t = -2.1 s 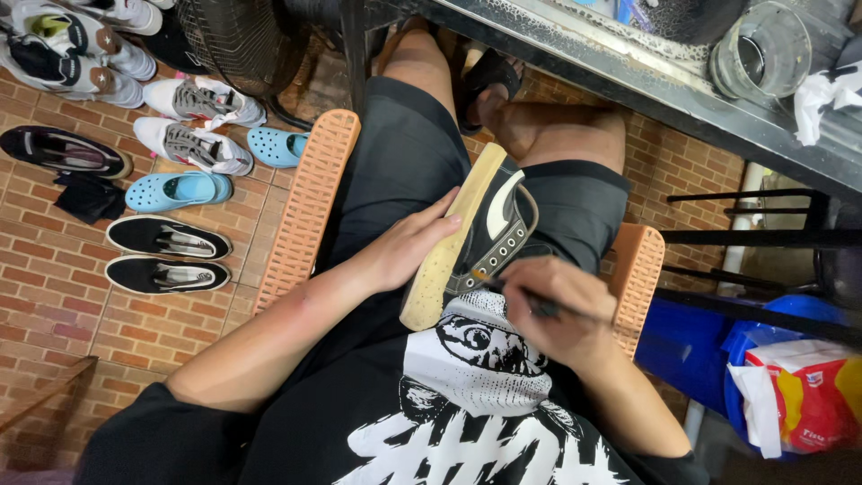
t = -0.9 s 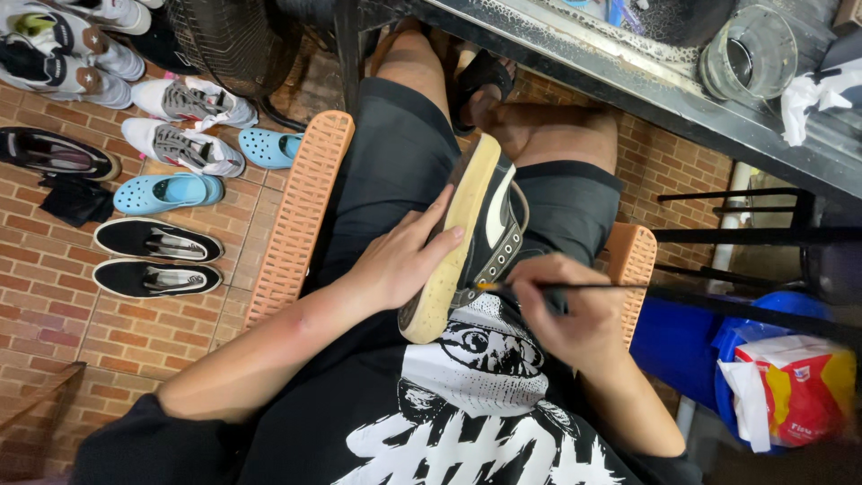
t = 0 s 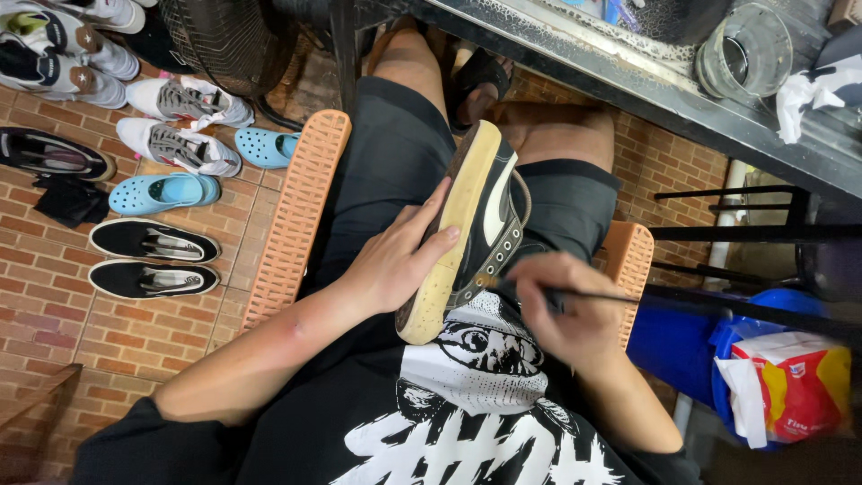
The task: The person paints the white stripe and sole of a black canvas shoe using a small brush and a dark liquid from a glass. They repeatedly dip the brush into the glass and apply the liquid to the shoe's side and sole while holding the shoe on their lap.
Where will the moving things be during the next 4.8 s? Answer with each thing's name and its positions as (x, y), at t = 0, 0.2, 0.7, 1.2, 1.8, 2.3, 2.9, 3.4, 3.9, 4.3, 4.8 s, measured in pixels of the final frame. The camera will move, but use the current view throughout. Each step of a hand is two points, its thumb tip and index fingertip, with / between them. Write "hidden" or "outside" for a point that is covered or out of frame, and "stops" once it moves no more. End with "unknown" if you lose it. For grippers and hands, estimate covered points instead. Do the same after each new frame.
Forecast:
black canvas sneaker with white stripe and tan sole: (467, 232) (467, 231) (441, 186) (405, 206) (420, 205) (442, 204) (438, 205) stops
thin black paintbrush: (579, 294) (600, 306) (776, 316) outside outside (855, 196) (682, 332) (659, 335) (670, 336) (655, 332) (657, 345)
left hand: (458, 233)/(450, 177) (456, 232)/(448, 176) (414, 232)/(395, 157) (381, 245)/(410, 199) (415, 242)/(397, 186) (440, 230)/(412, 174) (437, 229)/(403, 171) stops
right hand: (510, 286)/(511, 284) (528, 267)/(524, 260) (730, 291)/(722, 273) outside (818, 56)/(810, 57) (813, 148)/(804, 156) (588, 276)/(589, 268) (562, 276)/(568, 269) (572, 273)/(573, 267) (556, 270)/(559, 266) (555, 284)/(556, 286)

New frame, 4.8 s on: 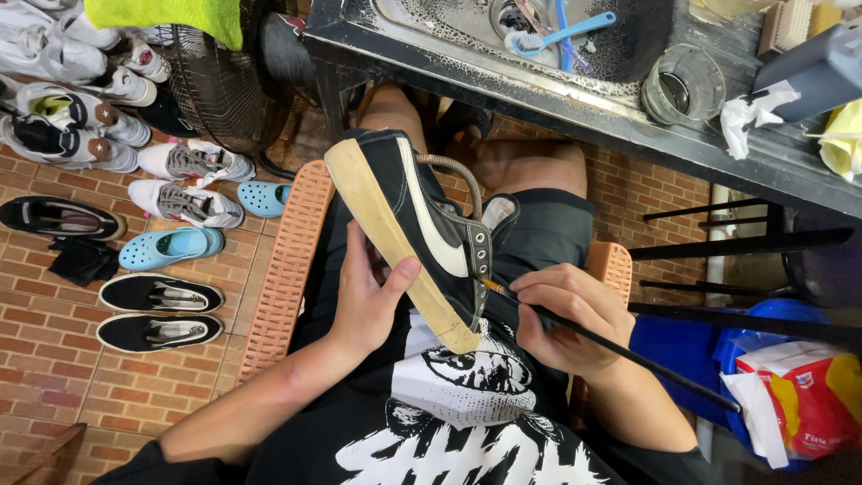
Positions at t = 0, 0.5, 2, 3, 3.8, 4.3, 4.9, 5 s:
black canvas sneaker with white stripe and tan sole: (411, 237) (411, 237) (412, 239) (389, 201) (436, 242) (448, 257) stops
thin black paintbrush: (606, 344) (607, 318) (600, 326) outside (796, 98) (789, 107) (715, 280) (653, 311)
left hand: (414, 263)/(383, 213) (414, 262)/(382, 212) (418, 264)/(386, 214) (359, 193)/(390, 165) (423, 212)/(449, 174) (460, 229)/(472, 199) (463, 220)/(475, 186) (472, 220)/(474, 189)
right hand: (513, 297)/(516, 299) (520, 272)/(520, 271) (505, 267)/(509, 273) (820, 113)/(814, 109) (750, 91)/(751, 92) (749, 94)/(749, 94) (662, 226)/(648, 228) (578, 270)/(579, 274)

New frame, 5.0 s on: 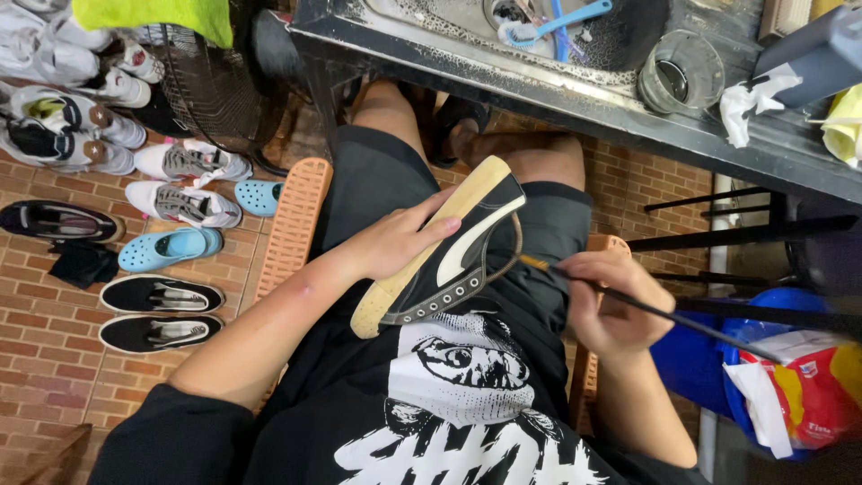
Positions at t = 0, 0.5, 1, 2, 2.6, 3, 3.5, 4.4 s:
thin black paintbrush: (646, 309) (588, 277) (579, 301) (570, 306) (570, 302) (561, 309) (556, 319) (565, 299)
right hand: (571, 268)/(573, 272) (524, 258)/(522, 253) (506, 276)/(508, 274) (511, 267)/(509, 267) (512, 272)/(508, 269) (514, 272)/(507, 274) (503, 289)/(496, 291) (509, 269)/(501, 271)

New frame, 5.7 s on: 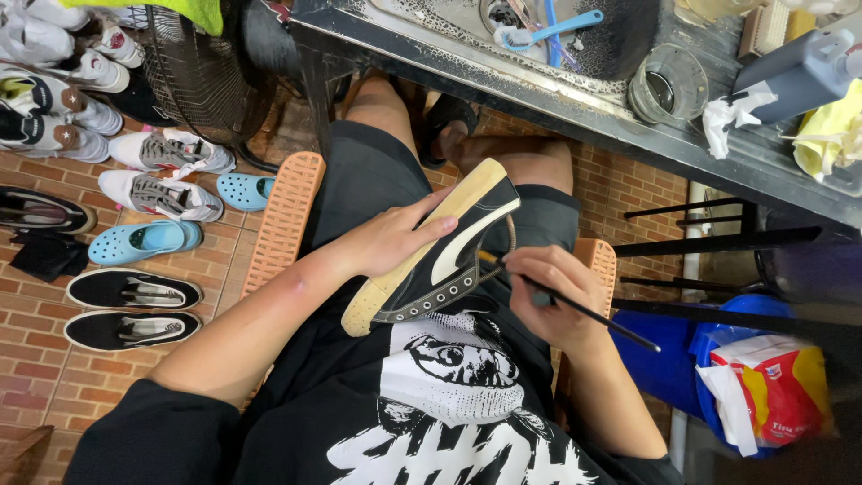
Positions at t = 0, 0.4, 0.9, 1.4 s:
black canvas sneaker with white stripe and tan sole: (434, 251) (432, 244) (442, 232) (441, 260)
thin black paintbrush: (567, 300) (619, 295) (721, 279) (707, 274)
left hand: (461, 221)/(460, 190) (452, 216)/(455, 179) (438, 250)/(404, 204) (401, 272)/(383, 226)
right hand: (511, 268)/(505, 266) (546, 261)/(542, 260) (667, 237)/(660, 236) (654, 234)/(650, 234)

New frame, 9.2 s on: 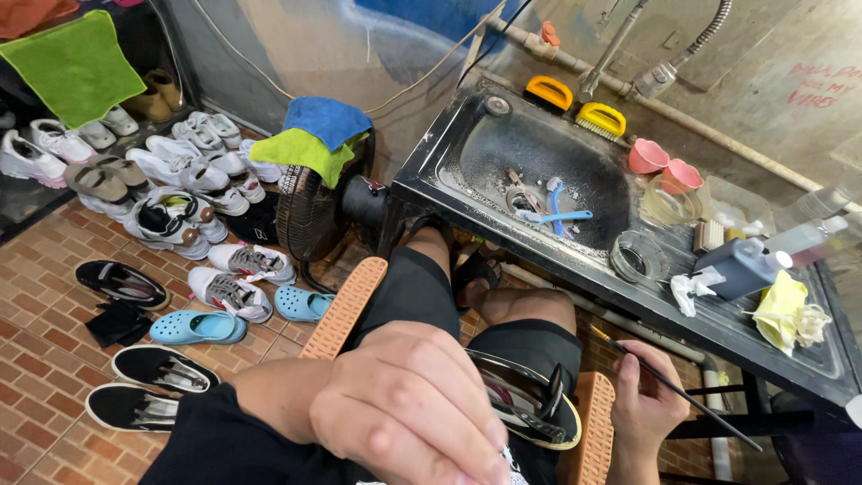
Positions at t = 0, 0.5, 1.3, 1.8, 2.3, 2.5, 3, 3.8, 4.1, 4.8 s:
black canvas sneaker with white stripe and tan sole: (519, 397) (519, 397) (519, 397) (506, 381) (504, 385) (507, 387) (490, 349) (497, 361) stops
thin black paintbrush: (676, 388) (673, 387) (669, 378) (692, 274) (690, 269) (691, 265) (713, 284) (631, 410) (589, 408) (583, 404)
left hand: (458, 462)/(455, 469) outside/(546, 483) (507, 386)/(479, 363) (454, 382)/(470, 330) (451, 406)/(476, 352) (453, 397)/(474, 355) (453, 351)/(439, 358) (469, 389)/(438, 371) stops
right hand: (635, 353)/(624, 346) (634, 352)/(624, 345) (638, 341)/(629, 332) (681, 273)/(685, 270) (661, 265)/(661, 261) (663, 263)/(658, 260) (690, 274)/(685, 269) (583, 366)/(586, 368) (546, 371)/(548, 369) (544, 363)/(544, 363)

